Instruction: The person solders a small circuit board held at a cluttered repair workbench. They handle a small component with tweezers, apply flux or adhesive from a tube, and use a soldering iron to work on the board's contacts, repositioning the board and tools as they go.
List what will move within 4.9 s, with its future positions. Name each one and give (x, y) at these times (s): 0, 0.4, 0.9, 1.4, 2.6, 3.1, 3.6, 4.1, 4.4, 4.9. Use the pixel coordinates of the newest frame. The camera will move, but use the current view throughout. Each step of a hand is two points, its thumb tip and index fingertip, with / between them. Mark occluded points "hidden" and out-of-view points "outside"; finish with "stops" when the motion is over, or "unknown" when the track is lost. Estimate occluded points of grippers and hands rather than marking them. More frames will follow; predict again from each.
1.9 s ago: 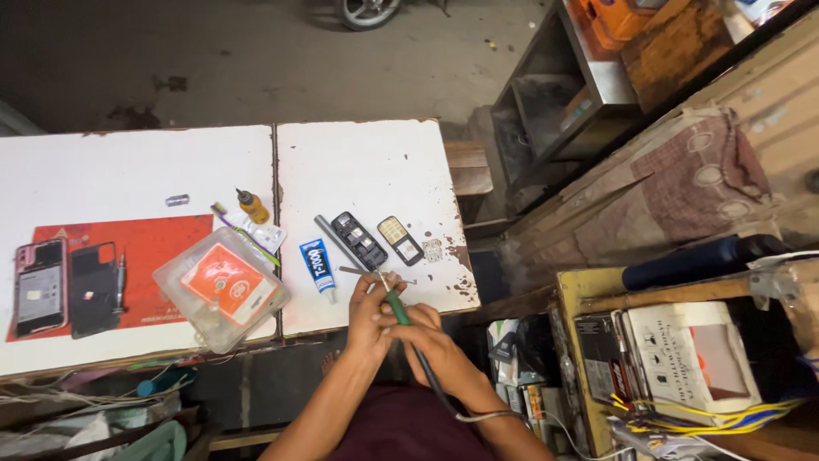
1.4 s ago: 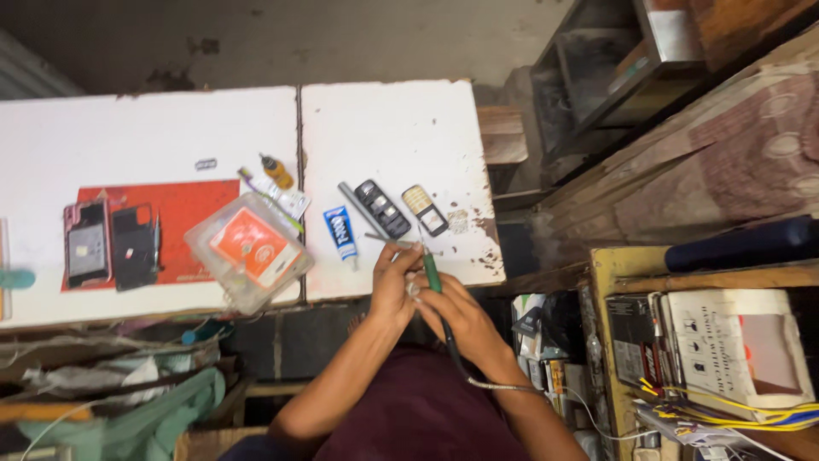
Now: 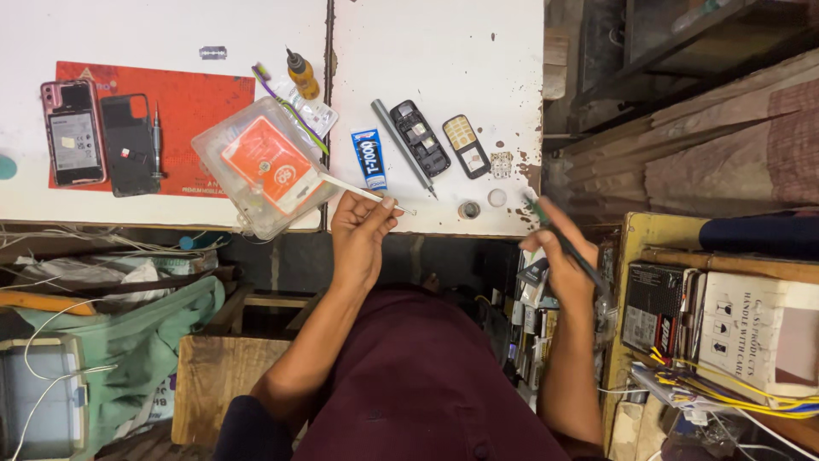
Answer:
green-handled soldering iron: (563, 241) (522, 222) (510, 220) (532, 227) (577, 301) (578, 311) stops
metal tweezers: (362, 193) (365, 192) (365, 190) (364, 190) (446, 193) (450, 193) stops
tiny metal component: (413, 213) (415, 214) (413, 213) (412, 213) (494, 261) (499, 264) stops
left hand: (387, 202)/(380, 200) (392, 202)/(385, 202) (389, 200)/(383, 199) (388, 199)/(380, 199) (475, 229)/(459, 218) (478, 232)/(462, 221) stops
right hand: (541, 227)/(544, 203) (506, 211)/(506, 208) (488, 209)/(491, 205) (529, 216)/(521, 215) (600, 305)/(571, 290) (594, 315)/(574, 293) stops

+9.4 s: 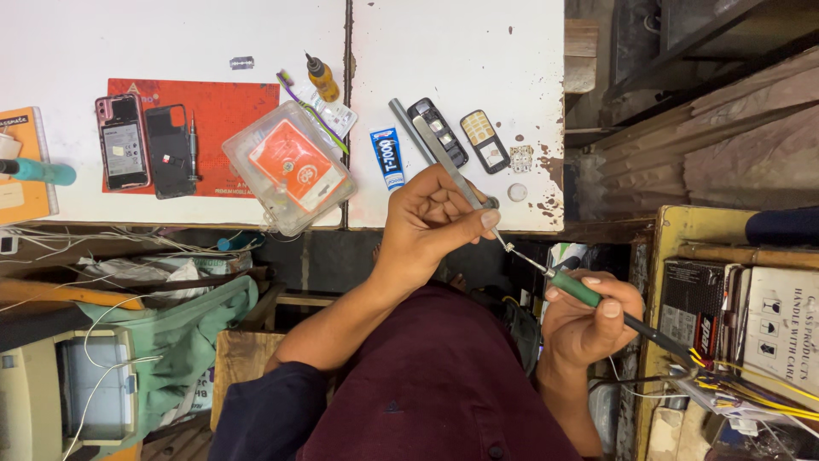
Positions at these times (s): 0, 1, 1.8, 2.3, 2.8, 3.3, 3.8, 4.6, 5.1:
green-handled soldering iron: (599, 300) (600, 302) (595, 305) (591, 307) (593, 310) (593, 309) (590, 310) (590, 309) (619, 328)
left hand: (488, 217)/(474, 202) (487, 218)/(473, 207) (489, 221)/(474, 208) (489, 217)/(472, 209) (490, 219)/(472, 209) (488, 220)/(472, 209) (486, 221)/(470, 209) (487, 220)/(472, 207) (475, 214)/(456, 206)
right hand: (614, 305)/(594, 285) (616, 309)/(594, 288) (608, 310)/(594, 286) (600, 314)/(590, 289) (604, 315)/(593, 292) (604, 315)/(594, 292) (599, 315)/(589, 293) (599, 314)/(588, 290) (637, 351)/(628, 325)

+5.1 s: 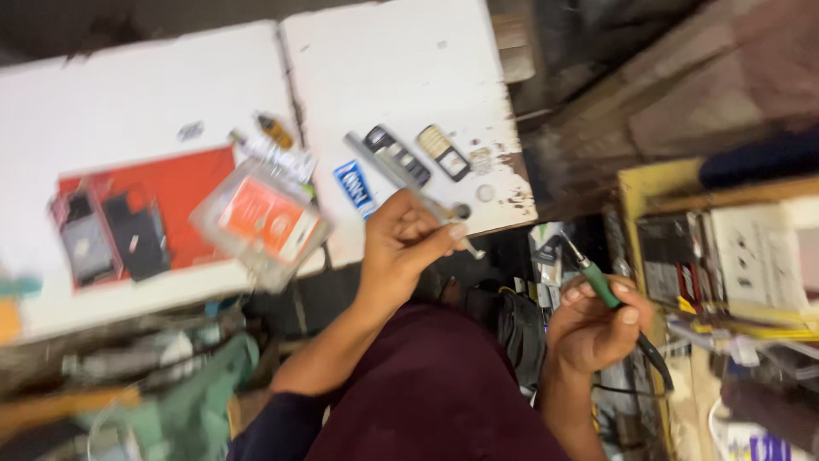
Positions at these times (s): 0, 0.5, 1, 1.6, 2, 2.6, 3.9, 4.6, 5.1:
green-handled soldering iron: (612, 300) outside outside outside hidden hidden hidden hidden hidden
metal tweezers: (429, 205) (430, 224) (462, 252) (559, 344) (627, 409) outside outside outside outside
tiny metal component: (480, 255) (450, 275) (482, 307) (571, 402) outside hidden hidden hidden hidden
left hand: (453, 229)/(433, 225) (440, 246)/(445, 221) (478, 275)/(478, 263) (567, 371)/(570, 354) (614, 439)/(625, 426) outside outside outside outside
right hand: (634, 318)/(619, 295) outside outside outside outside outside outside outside outside

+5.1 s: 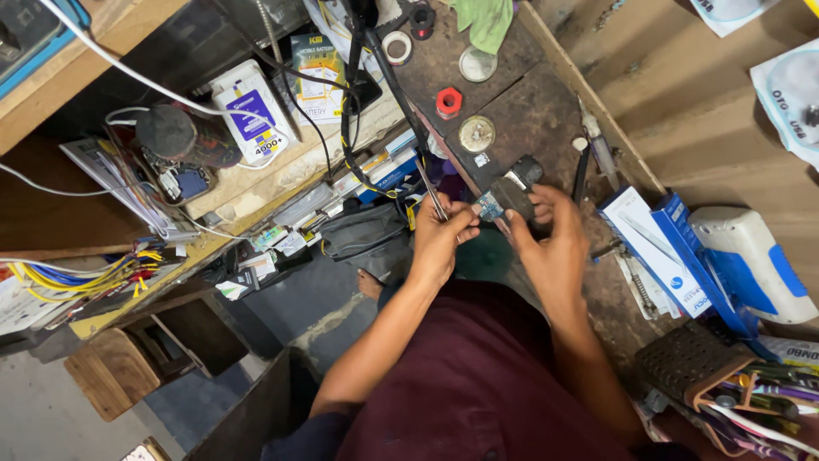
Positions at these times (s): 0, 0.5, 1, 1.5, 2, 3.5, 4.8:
metal tweezers: (431, 192) (430, 192) (435, 228) (490, 254) (585, 253) (622, 274) (517, 137)
black hot air gun: outside outside outside outside outside (327, 274) (407, 263)
left hand: (472, 210)/(449, 205) (465, 207)/(449, 207) (439, 227)/(457, 227) (421, 122)/(384, 86) outside (365, 266)/(359, 262) (432, 259)/(418, 253)
right hand: (513, 212)/(538, 186) (504, 216)/(526, 189) (509, 253)/(513, 227) (480, 272)/(474, 263) (555, 272)/(548, 261) (585, 263)/(592, 252) (517, 138)/(525, 132)

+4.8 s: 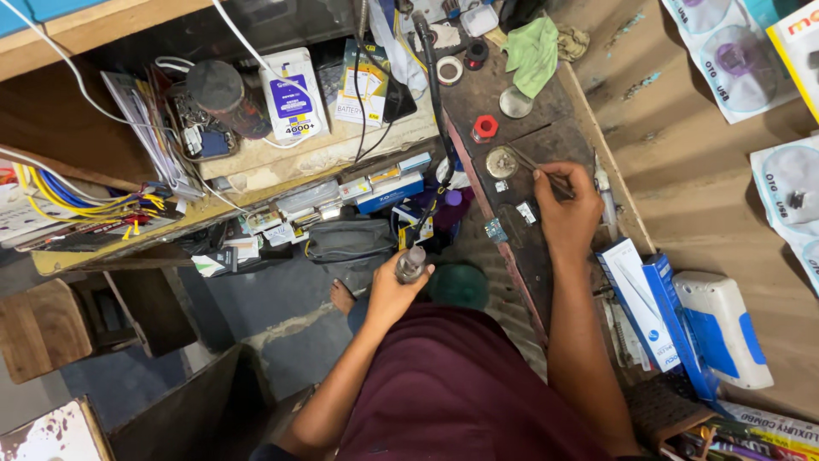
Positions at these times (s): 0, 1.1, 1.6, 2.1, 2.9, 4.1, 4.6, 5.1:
metal tweezers: (540, 172) (554, 178) (549, 267) (542, 272) (537, 269) (546, 169) stops
black hot air gun: (411, 265) (409, 264) (435, 258) (457, 254) (463, 252) stops
left hand: (432, 269)/(420, 261) (430, 268)/(418, 258) (451, 258)/(439, 240) (468, 262)/(458, 237) (469, 262)/(459, 237) (465, 256)/(460, 235) stops
right hand: (539, 173)/(547, 169) (566, 180)/(572, 177) (553, 271)/(563, 269) (537, 271)/(547, 268) (532, 267)/(543, 264) (552, 178)/(562, 176) stops

